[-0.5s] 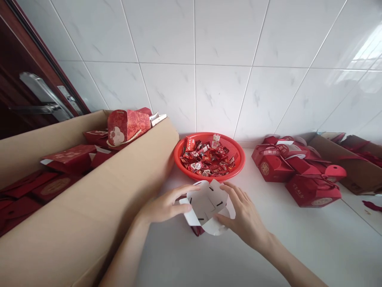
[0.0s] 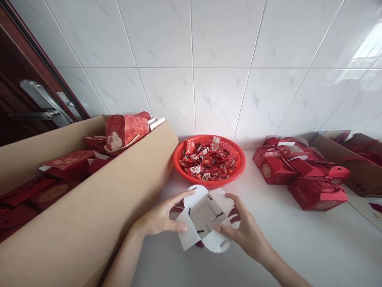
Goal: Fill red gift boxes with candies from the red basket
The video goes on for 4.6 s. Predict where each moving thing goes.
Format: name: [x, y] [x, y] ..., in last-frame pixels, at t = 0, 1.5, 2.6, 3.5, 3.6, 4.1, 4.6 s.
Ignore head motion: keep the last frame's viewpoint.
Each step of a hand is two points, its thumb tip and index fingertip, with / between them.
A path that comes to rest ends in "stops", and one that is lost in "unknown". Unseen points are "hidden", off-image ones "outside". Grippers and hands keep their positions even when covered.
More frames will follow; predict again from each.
red gift box with cord handles: [205, 219] [208, 210] stops
left hand: [187, 230]/[194, 192] [216, 155]/[222, 153] [219, 151]/[221, 152] [212, 162]/[215, 161] [211, 162]/[213, 161] [210, 161]/[209, 161] [222, 155]/[211, 156]
right hand: [215, 223]/[223, 197] [238, 143]/[237, 145] [228, 146]/[228, 146] [230, 148]/[233, 149] [231, 148]/[234, 150] [231, 147]/[230, 148] [231, 147]/[229, 149]

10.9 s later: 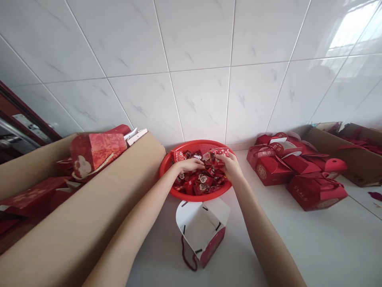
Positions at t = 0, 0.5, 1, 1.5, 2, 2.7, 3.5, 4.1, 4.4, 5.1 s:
left hand: [206, 170]/[205, 169] [195, 163]/[196, 159] [201, 192]/[201, 183] [208, 173]/[205, 167] [203, 158]/[198, 156] [200, 174]/[203, 173] [199, 178]/[205, 164] [207, 172]/[202, 167] [206, 161]/[199, 162] [201, 154]/[197, 160]

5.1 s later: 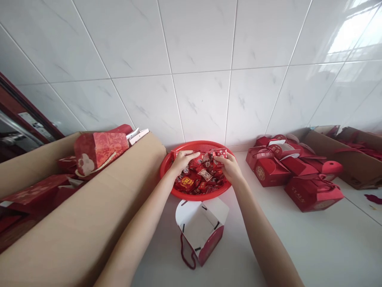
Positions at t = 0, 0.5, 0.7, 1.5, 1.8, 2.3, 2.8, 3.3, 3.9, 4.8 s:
handful of red wrapped candies: [219, 156] [213, 165] [217, 164] [223, 160] [224, 159] [226, 159] [219, 168] [222, 165] [224, 164] [201, 203]
small red wrapped candy: hidden hidden hidden hidden hidden [199, 179] [192, 232] [195, 241] stops
left hand: [201, 154]/[197, 160] [194, 173]/[196, 166] [175, 168]/[178, 164] [188, 171]/[190, 169] [193, 186]/[196, 186] [207, 182]/[204, 186] [197, 212]/[204, 201] [203, 191]/[207, 190] [204, 186]/[208, 186] [181, 237]/[185, 221]
right hand: [213, 156]/[216, 155] [206, 174]/[206, 170] [210, 170]/[209, 168] [215, 164]/[214, 161] [216, 162]/[218, 162] [217, 161]/[219, 164] [210, 176]/[212, 174] [214, 170]/[216, 172] [215, 168]/[220, 171] [198, 208]/[198, 211]

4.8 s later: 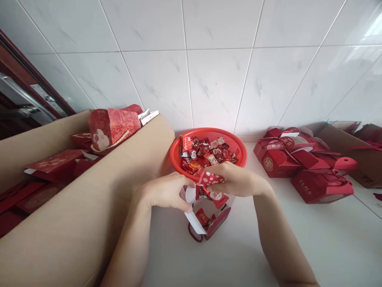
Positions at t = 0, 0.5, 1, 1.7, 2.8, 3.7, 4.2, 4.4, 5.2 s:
red gift box with cord handles: [208, 215] [208, 215] [208, 215] [209, 217] [213, 221] [215, 221] [223, 224] [230, 221] [243, 209]
handful of red wrapped candies: [211, 184] [212, 188] [210, 179] [211, 217] [211, 217] hidden hidden hidden hidden
left hand: [191, 212]/[194, 199] [190, 213]/[195, 199] [189, 213]/[192, 198] [190, 220]/[197, 191] [196, 222]/[199, 204] [210, 220]/[210, 210] [220, 216]/[214, 210] [228, 211]/[223, 206] [242, 209]/[243, 197]
right hand: [209, 188]/[209, 191] [212, 190]/[210, 195] [202, 190]/[209, 184] [208, 188]/[203, 187] [233, 233]/[226, 222] [226, 216]/[227, 214] [228, 206]/[229, 196] [234, 202]/[236, 197] [248, 200]/[246, 185]

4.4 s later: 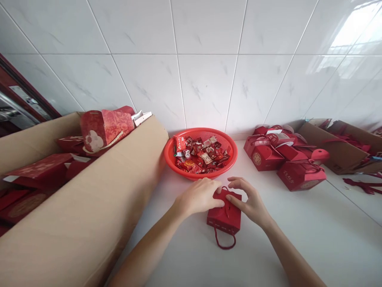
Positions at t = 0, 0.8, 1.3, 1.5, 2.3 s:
red gift box with cord handles: [224, 212] [236, 200] [238, 200] [237, 200] [238, 205]
left hand: [222, 203]/[218, 199] [234, 200]/[235, 189] [233, 200]/[225, 191] [237, 200]/[232, 193] [256, 217]/[262, 199]
right hand: [227, 194]/[228, 190] [240, 191]/[237, 178] [251, 185]/[248, 177] [245, 196]/[243, 190] [234, 207]/[234, 207]

